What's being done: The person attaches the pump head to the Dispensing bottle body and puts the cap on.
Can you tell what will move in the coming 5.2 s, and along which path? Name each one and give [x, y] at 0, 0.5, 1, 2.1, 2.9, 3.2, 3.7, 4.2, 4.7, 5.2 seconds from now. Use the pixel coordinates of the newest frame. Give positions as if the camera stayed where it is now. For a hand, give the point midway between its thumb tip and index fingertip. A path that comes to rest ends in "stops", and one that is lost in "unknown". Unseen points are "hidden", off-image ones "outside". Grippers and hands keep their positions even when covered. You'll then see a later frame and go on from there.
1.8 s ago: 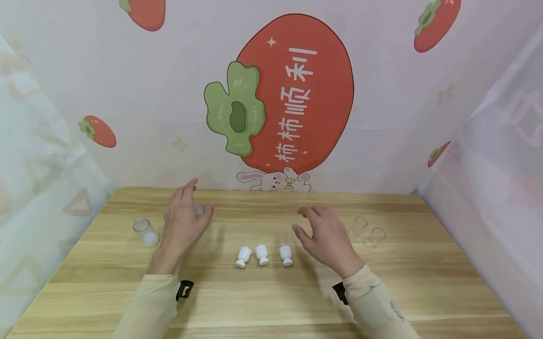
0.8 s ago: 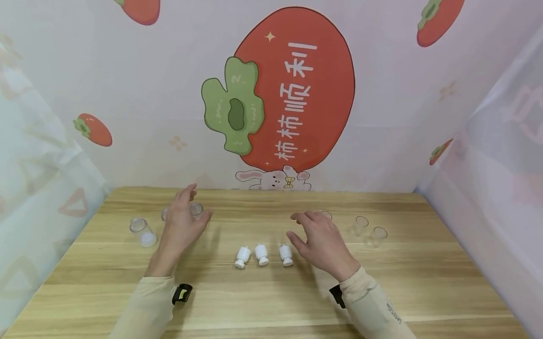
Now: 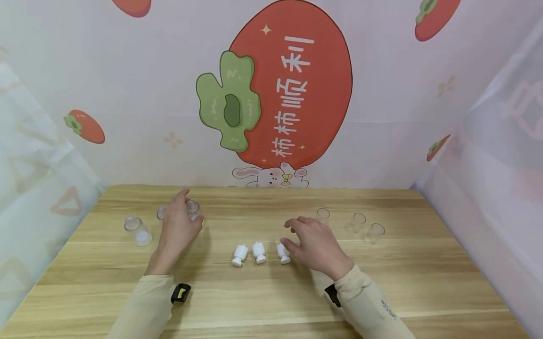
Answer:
clear dispensing bottle body: [193, 210] [193, 210] [193, 210] [205, 205] [216, 208] [219, 210] [226, 214] [230, 217] [234, 219] [240, 223]
white pump head: [283, 253] [283, 253] [283, 253] [283, 253] [283, 252] [283, 251] [287, 247] [290, 237] [290, 232] [289, 227]
left hand: [188, 204] [188, 206] [187, 210] [203, 204] [216, 208] [221, 210] [226, 215] [229, 218] [234, 220] [240, 224]
right hand: [279, 236] [279, 239] [279, 240] [277, 247] [279, 252] [279, 253] [281, 250] [283, 239] [282, 235] [280, 230]

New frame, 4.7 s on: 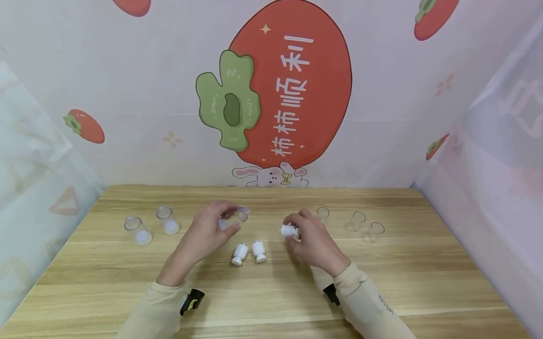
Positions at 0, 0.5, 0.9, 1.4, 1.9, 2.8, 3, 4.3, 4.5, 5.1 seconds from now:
clear dispensing bottle body: [234, 218] [240, 222] [245, 225] [248, 228] [252, 231] stops
white pump head: [290, 231] [289, 226] [287, 225] [286, 224] [284, 226] [279, 230] stops
left hand: [234, 219] [240, 224] [246, 228] [248, 232] [251, 234] unknown
right hand: [282, 234] [280, 230] [279, 228] [276, 227] [274, 230] [269, 235] stops

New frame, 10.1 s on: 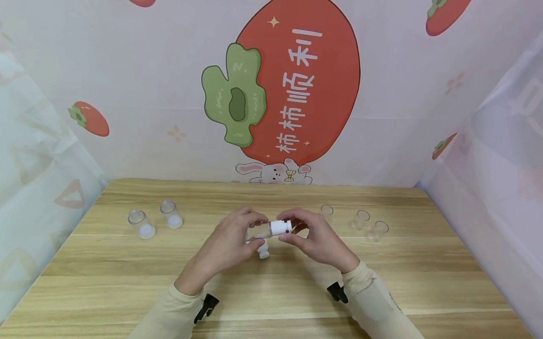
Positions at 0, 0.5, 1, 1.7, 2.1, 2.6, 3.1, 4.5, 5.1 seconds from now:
right hand: [274, 231] [273, 231] [273, 230] [273, 232] [272, 229] [273, 232] [272, 228] [308, 209] [312, 211]

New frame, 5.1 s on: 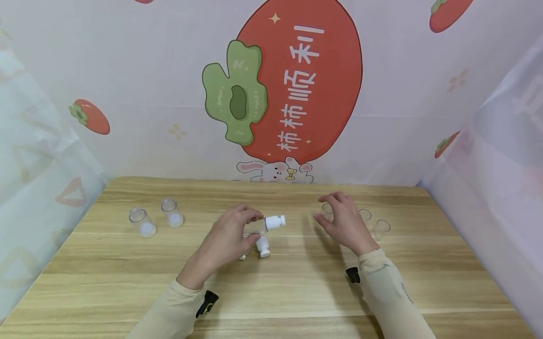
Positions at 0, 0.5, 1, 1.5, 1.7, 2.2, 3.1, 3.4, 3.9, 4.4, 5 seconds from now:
clear plastic cap: [327, 212] [327, 212] [327, 212] [327, 213] [327, 213] [325, 211] [313, 212] [308, 213] [301, 217] [298, 218] [294, 220]
right hand: [313, 210] [314, 210] [316, 213] [321, 214] [323, 213] [320, 211] [311, 212] [306, 214] [299, 219] [296, 220] [292, 222]

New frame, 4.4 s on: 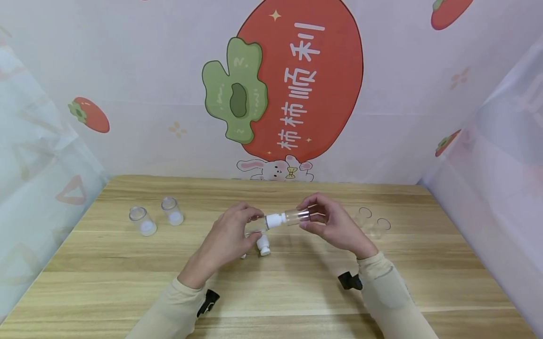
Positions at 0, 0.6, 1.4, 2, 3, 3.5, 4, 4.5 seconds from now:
clear plastic cap: [298, 217] [294, 218] [291, 220] [289, 222] [284, 224] stops
right hand: [296, 219] [292, 221] [289, 222] [288, 224] [281, 227] stops

